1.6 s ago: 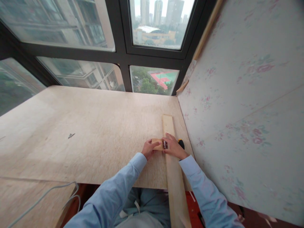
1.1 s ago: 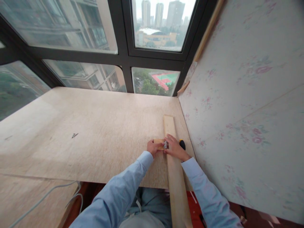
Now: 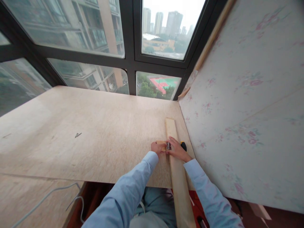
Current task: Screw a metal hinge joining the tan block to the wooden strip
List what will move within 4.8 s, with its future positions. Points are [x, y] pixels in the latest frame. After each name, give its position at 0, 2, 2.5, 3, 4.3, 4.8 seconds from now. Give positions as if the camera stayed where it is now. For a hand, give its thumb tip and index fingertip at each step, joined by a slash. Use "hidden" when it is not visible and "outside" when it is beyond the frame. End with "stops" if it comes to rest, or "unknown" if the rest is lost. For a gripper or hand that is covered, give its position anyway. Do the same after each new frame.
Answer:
small dark screw: [79, 134] [84, 138] [101, 136] [154, 131] [168, 145] [169, 145]
right hand: [167, 152]/[165, 141] [90, 138]/[82, 138] [105, 139]/[101, 135] [155, 134]/[153, 127] [167, 142]/[165, 143] [168, 142]/[167, 144]

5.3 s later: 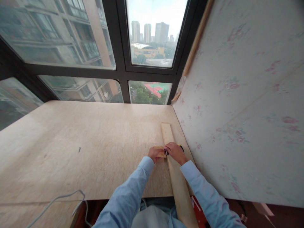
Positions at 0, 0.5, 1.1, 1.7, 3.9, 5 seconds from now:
black and yellow screwdriver: [182, 149] [183, 155] [188, 149] [183, 149] [177, 137] [181, 138]
right hand: [165, 148]/[164, 150] [179, 146]/[178, 144] [189, 142]/[184, 143] [183, 150]/[182, 143] [177, 139]/[178, 135] [181, 138]/[183, 135]

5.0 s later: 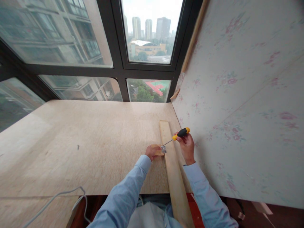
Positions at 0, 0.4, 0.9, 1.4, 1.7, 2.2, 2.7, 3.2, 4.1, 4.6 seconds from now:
black and yellow screwdriver: [178, 136] [175, 135] [171, 134] [171, 134] [170, 135] stops
right hand: [178, 136]/[180, 133] [170, 136]/[176, 133] [168, 137]/[170, 132] [167, 137]/[169, 131] [163, 137]/[169, 132] [164, 137]/[167, 131] [166, 136]/[169, 129] [162, 137]/[167, 128] [165, 138]/[167, 132] [165, 138]/[167, 132]

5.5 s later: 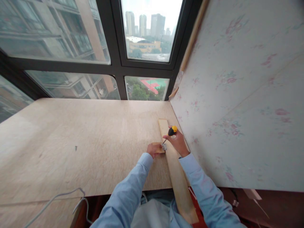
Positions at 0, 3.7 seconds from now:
black and yellow screwdriver: [171, 133] [178, 142]
right hand: [163, 135]/[168, 128] [175, 142]/[179, 143]

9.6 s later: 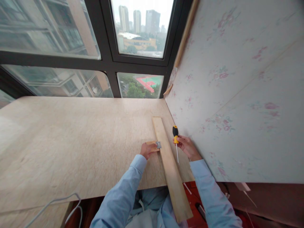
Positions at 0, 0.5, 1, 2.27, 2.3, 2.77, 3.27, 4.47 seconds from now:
black and yellow screwdriver: [176, 137] [175, 137] [171, 138] [175, 136] [175, 136] [175, 134] [167, 136] [168, 136]
right hand: [176, 138]/[174, 139] [174, 139]/[174, 134] [170, 141]/[169, 136] [173, 138]/[174, 134] [173, 138]/[174, 134] [173, 136]/[174, 133] [163, 137]/[165, 133] [162, 138]/[168, 134]

